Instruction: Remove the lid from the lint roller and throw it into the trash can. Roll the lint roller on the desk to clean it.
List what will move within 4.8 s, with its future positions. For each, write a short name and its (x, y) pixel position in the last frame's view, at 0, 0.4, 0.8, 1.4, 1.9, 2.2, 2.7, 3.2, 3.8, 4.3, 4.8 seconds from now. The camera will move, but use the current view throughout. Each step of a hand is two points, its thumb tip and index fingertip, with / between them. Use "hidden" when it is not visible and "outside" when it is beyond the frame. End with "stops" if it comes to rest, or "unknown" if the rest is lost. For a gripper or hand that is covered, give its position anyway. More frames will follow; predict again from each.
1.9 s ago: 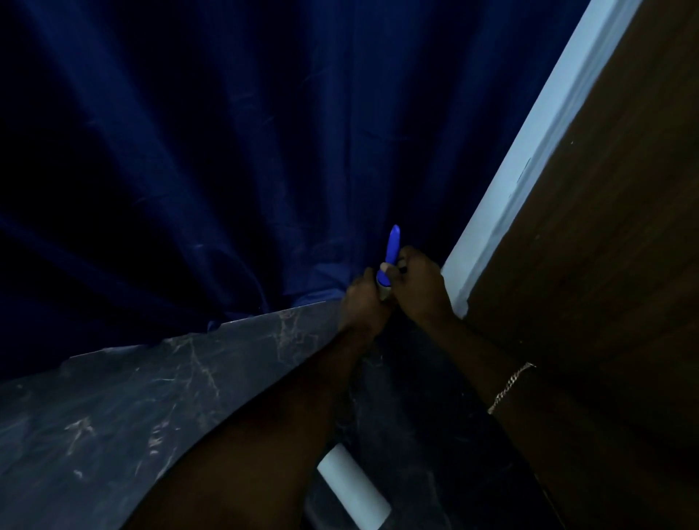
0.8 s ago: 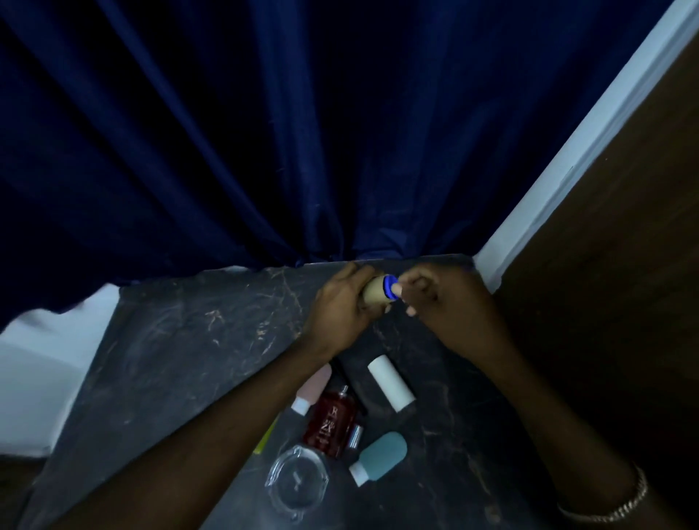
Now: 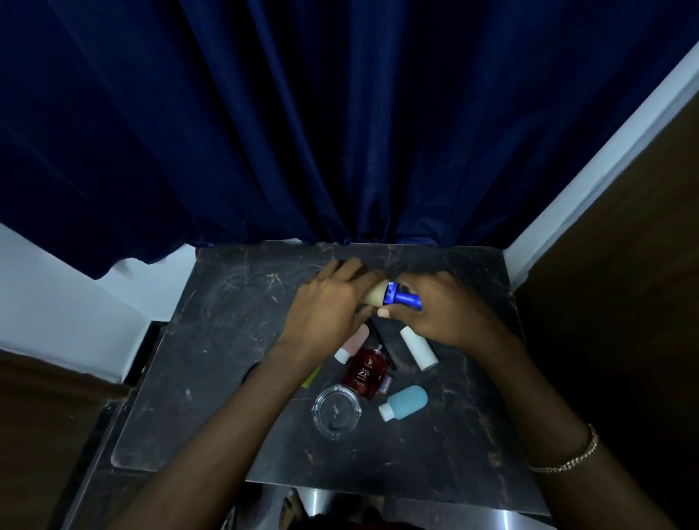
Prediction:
blue lint roller handle: (400, 296) (408, 312) (334, 318) (138, 418) (48, 511) (99, 511) (158, 501) (144, 515) outside (143, 478) (289, 402)
beige lint roller cover: (372, 293) (316, 303) (256, 319) (50, 447) outside outside outside outside hidden hidden hidden
left hand: (377, 302)/(383, 268) (315, 319)/(316, 280) (270, 342)/(257, 301) (49, 470)/(47, 429) outside outside outside outside outside (99, 522)/(80, 474) (246, 429)/(236, 377)
right hand: (381, 313)/(402, 303) (411, 334)/(406, 311) (335, 337)/(337, 328) (135, 415)/(150, 426) (57, 509)/(57, 523) (99, 514)/(107, 521) (163, 505)/(166, 511) (151, 524)/outside outside (146, 503)/(154, 501) (285, 420)/(293, 432)

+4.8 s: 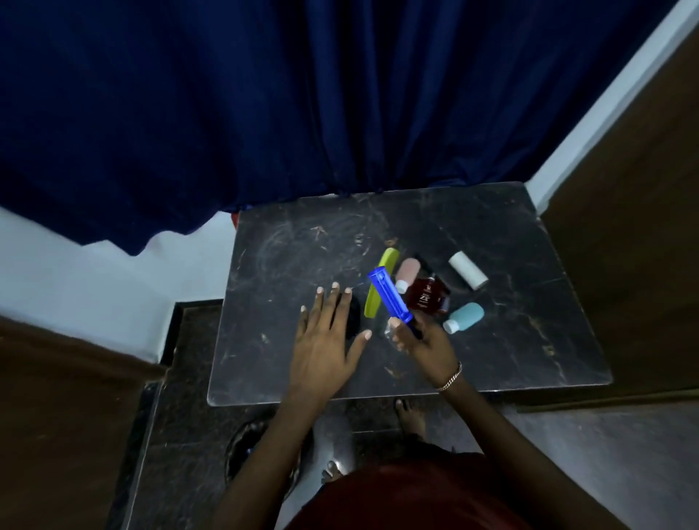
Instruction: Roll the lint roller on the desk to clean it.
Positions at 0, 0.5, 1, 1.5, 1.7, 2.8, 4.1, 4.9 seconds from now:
blue lint roller handle: (396, 304) (501, 262) (541, 268) (543, 271) (542, 269) (497, 255) (497, 264) (496, 265)
white lint roll: (467, 270) (467, 270) (467, 270) (480, 272) (483, 264) (442, 243) (467, 258) (465, 258)
left hand: (364, 329)/(342, 292) (456, 283)/(449, 245) (473, 274)/(486, 252) (481, 273)/(492, 258) (482, 267)/(492, 251) (445, 253)/(458, 226) (470, 263)/(486, 240) (470, 265)/(484, 235)
right hand: (395, 320)/(399, 331) (495, 276)/(493, 289) (534, 279)/(533, 294) (539, 284)/(535, 297) (538, 281)/(536, 292) (502, 265)/(496, 252) (480, 268)/(490, 271) (490, 270)/(503, 280)

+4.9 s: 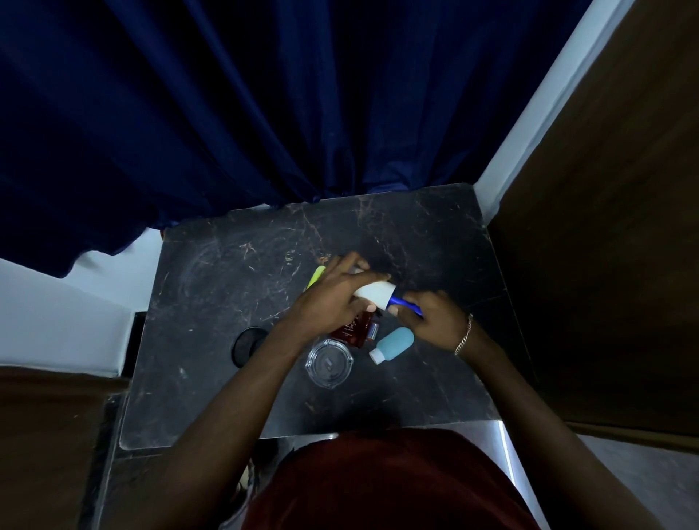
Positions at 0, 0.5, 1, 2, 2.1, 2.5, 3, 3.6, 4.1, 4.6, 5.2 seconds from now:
blue lint roller handle: (402, 303) (426, 260) (470, 232) (392, 247) (384, 249) (450, 228) (446, 227) (372, 254) (412, 234) (470, 229) (370, 246)
white lint roll: (374, 292) (414, 238) (470, 211) (380, 229) (371, 230) (445, 208) (441, 207) (358, 236) (405, 214) (469, 209) (360, 227)
left hand: (369, 306)/(385, 271) (363, 276)/(339, 225) (344, 261)/(318, 219) (338, 260)/(315, 226) (342, 258)/(319, 224) (344, 252)/(319, 216) (358, 251)/(333, 213) (356, 256)/(330, 218) (356, 252)/(329, 216) (347, 262)/(321, 226) (340, 269)/(312, 233)
right hand: (395, 309)/(409, 319) (427, 268)/(427, 281) (473, 244)/(484, 239) unknown

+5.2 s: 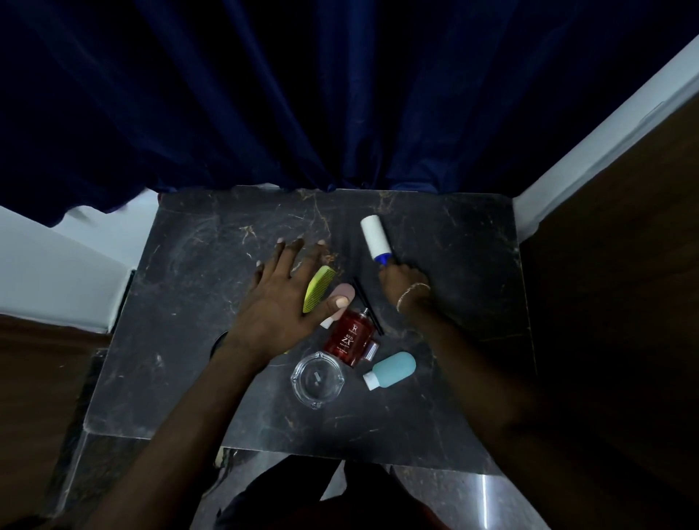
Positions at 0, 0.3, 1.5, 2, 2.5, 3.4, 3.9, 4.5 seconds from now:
blue lint roller handle: (383, 260) (368, 264) hidden (369, 255) (358, 258) (433, 210) (468, 182) (462, 185)
white lint roll: (376, 236) (358, 241) hidden (360, 231) (345, 239) (412, 221) (454, 199) (451, 205)
left hand: (342, 295)/(318, 241) (329, 294)/(303, 238) unknown
right hand: (391, 266)/(400, 266) (377, 268)/(386, 270) unknown

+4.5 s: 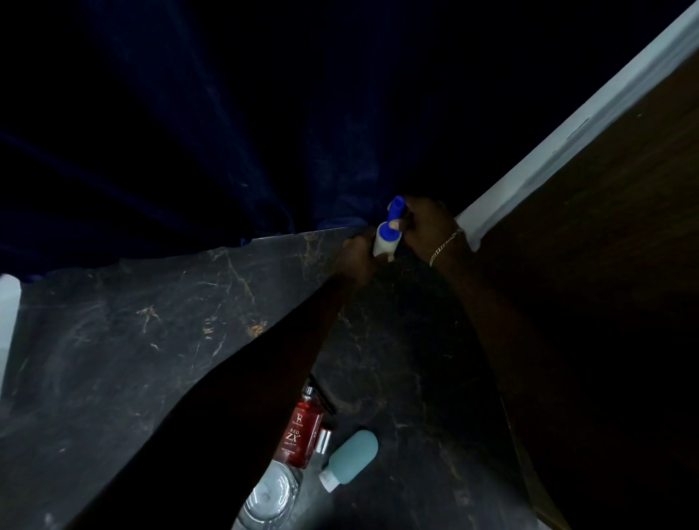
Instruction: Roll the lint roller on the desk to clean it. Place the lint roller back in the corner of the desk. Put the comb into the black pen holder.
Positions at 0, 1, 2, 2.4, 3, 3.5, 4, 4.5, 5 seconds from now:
black mesh pen holder: outside outside outside outside (105, 453) (122, 433) stops
dark pen with blue cap: (322, 396) (322, 396) (322, 396) (322, 396) (322, 396) (322, 396) (322, 396) (322, 396) (308, 361)
left hand: (390, 256)/(382, 238) (345, 269)/(328, 218) outside/(83, 482) outside/(100, 498) (114, 492)/(78, 451) (145, 500)/(131, 514) (244, 438)/(240, 417) (259, 433)/(239, 388) (252, 440)/(228, 397)
right hand: (397, 223)/(396, 206) (408, 228)/(426, 175) (219, 471)/(227, 405) (160, 523)/(167, 447) (119, 473)/(128, 429) (210, 429)/(222, 416) (295, 384)/(305, 370) (295, 374)/(308, 362) (300, 363)/(304, 364)

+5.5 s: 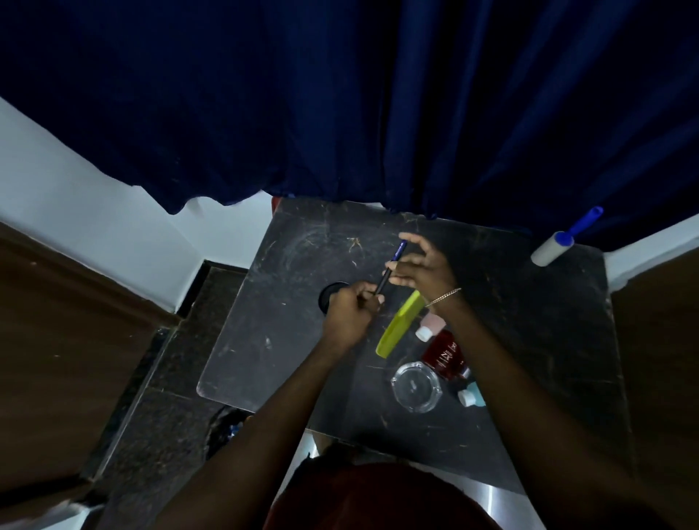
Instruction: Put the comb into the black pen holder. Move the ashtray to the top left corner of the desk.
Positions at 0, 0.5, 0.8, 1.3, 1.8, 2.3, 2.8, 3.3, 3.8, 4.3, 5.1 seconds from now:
black mesh pen holder: (332, 297) (332, 297) (336, 303) (338, 301) (341, 303) (328, 286) (305, 238) (298, 209) stops
dark pen with blue cap: (390, 269) (345, 281) (347, 285) (354, 289) (357, 294) (342, 276) (315, 228) (306, 200) stops
left hand: (377, 299)/(377, 297) (329, 315)/(308, 283) (340, 327)/(317, 285) (342, 321)/(326, 284) (333, 323)/(327, 284) (324, 306)/(315, 270) (301, 259)/(292, 226) (296, 223)/(289, 194) (296, 225)/(285, 195) (297, 256)/(284, 241) (378, 356)/(373, 326)
right hand: (390, 269)/(398, 238) (343, 286)/(342, 273) (342, 290)/(344, 279) (369, 302)/(368, 282) (352, 326)/(362, 301) (334, 308)/(347, 277) (309, 260)/(321, 231) (301, 228)/(310, 205) (299, 225)/(311, 203) (313, 259)/(335, 235) (396, 364)/(419, 339)

